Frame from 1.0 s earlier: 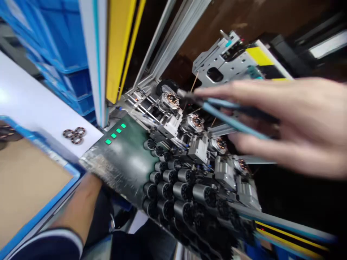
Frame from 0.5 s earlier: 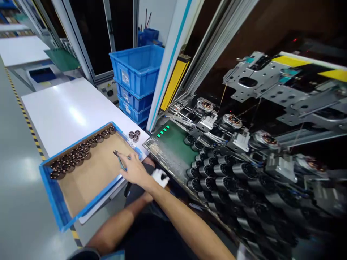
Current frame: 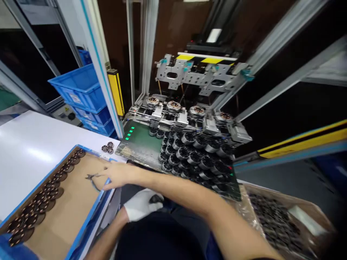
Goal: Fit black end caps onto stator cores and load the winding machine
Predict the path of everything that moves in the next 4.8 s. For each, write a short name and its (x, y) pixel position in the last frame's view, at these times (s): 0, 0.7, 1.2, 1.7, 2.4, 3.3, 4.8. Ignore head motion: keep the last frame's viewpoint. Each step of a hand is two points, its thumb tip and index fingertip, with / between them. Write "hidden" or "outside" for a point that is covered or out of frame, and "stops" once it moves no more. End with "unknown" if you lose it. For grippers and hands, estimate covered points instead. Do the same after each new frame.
copper-wound stator: (154, 101) (158, 100) (155, 100) (155, 94) (140, 136) hidden (138, 128)
copper-wound stator: (173, 106) (173, 106) (177, 105) (176, 101) (146, 136) hidden (145, 130)
copper-wound stator: (197, 110) (197, 110) (197, 110) (197, 110) (197, 110) (197, 110) (203, 90)
copper-wound stator: (223, 116) (223, 116) (223, 116) (223, 116) (223, 116) (223, 116) (244, 100)
left hand: (163, 207)/(163, 201) (159, 103)/(160, 100) (155, 105)/(153, 99) (159, 102)/(152, 93) (144, 143)/(138, 133) (166, 120)/(163, 114) (202, 104)/(191, 97)
right hand: (100, 187)/(96, 179) (180, 110)/(183, 109) (177, 109)/(177, 107) (173, 109)/(177, 110) (149, 137)/(146, 134) (234, 120)/(236, 119) (235, 113)/(241, 117)

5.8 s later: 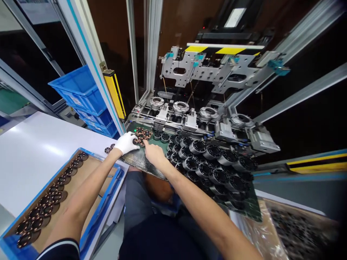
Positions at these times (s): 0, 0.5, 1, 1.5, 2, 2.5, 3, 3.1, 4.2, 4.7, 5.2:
steel stator core with black caps: hidden (203, 148) (192, 141) (164, 108) (168, 104) (162, 110) (197, 130) (201, 139) (156, 93) (159, 97) (159, 97)
steel stator core with black caps: hidden (218, 152) (221, 151) (198, 117) (204, 112) (200, 117) (222, 129) (228, 139) (185, 102) (184, 102) (179, 108)
left hand: (138, 146)/(136, 140) (158, 147)/(157, 133) (191, 146)/(191, 131) (168, 113)/(164, 104) (172, 108)/(169, 98) (166, 116)/(163, 106) (197, 145)/(190, 117) (203, 152)/(197, 127) (157, 101)/(157, 90) (155, 104)/(161, 94) (155, 104)/(161, 94)
right hand: (141, 153)/(144, 146) (211, 201)/(201, 192) (212, 155)/(215, 142) (192, 122)/(195, 113) (199, 116)/(199, 106) (193, 123)/(196, 114) (220, 138)/(227, 125) (225, 148)/(228, 128) (182, 107)/(183, 97) (182, 109)/(181, 101) (175, 119)/(176, 105)

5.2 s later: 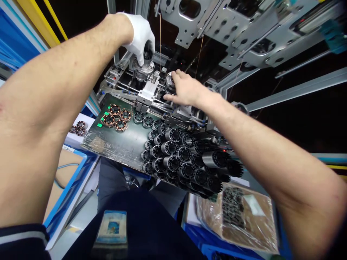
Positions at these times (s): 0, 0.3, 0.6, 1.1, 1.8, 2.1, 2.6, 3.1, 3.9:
steel stator core with black caps: (146, 55) (146, 60) (148, 66) (146, 63) (143, 58) stops
steel stator core with black caps: (215, 159) (215, 159) (215, 159) (215, 159) (216, 107) (192, 98) (212, 89) (189, 92) outside
steel stator core with black caps: (233, 167) (233, 167) (233, 167) (233, 167) (264, 141) (235, 115) (256, 111) (240, 113) outside
left hand: (139, 67)/(151, 49) (140, 73)/(148, 54) (144, 83)/(151, 56) (192, 102)/(190, 59) (221, 131)/(220, 100) (199, 112)/(193, 89) (213, 105)/(220, 76) (196, 111)/(192, 88) unknown
right hand: (164, 97)/(170, 74) (162, 94)/(167, 71) (165, 92)/(170, 72) (204, 123)/(208, 85) (249, 155)/(256, 134) (226, 123)/(236, 108) (243, 121)/(261, 102) (226, 121)/(238, 109) unknown

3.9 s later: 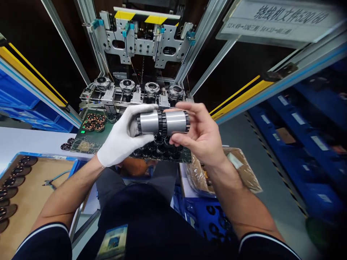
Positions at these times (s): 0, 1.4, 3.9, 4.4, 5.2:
steel stator core with black caps: (149, 123) (165, 91) hidden (156, 85) (152, 86)
steel stator core with black caps: (176, 123) (181, 85) (180, 90) (179, 92) (175, 90)
left hand: (160, 140)/(155, 109) (169, 100)/(165, 84) unknown
right hand: (168, 136)/(177, 107) (179, 90)/(181, 79) (177, 98)/(178, 88) (176, 99)/(178, 85) (176, 133)/(173, 127)

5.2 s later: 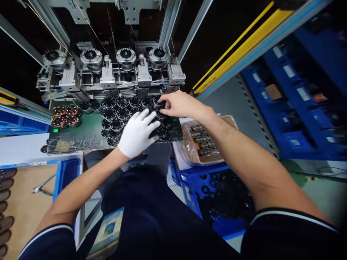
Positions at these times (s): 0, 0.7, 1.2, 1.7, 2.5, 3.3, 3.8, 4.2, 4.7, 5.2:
left hand: (154, 134)/(157, 123) (150, 130)/(152, 117) (66, 62)/(58, 46) unknown
right hand: (162, 112)/(158, 105) (161, 109)/(159, 105) (159, 71)/(155, 49) (148, 64)/(144, 41) (174, 123)/(176, 119) unknown

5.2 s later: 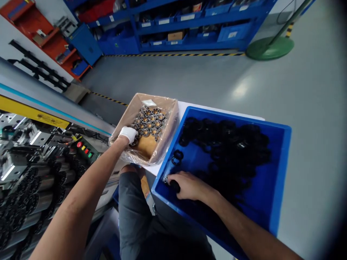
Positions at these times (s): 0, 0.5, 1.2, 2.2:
bunch of bare steel stator cores: (133, 138) (125, 129) (120, 251) outside
handful of black end caps: (175, 186) (174, 185) (178, 198) outside
left hand: (139, 139)/(136, 136) (123, 135)/(125, 126) (103, 243)/(127, 217) (86, 256)/(104, 246)
right hand: (181, 197)/(168, 188) (170, 200)/(163, 186) (165, 202)/(175, 183) outside

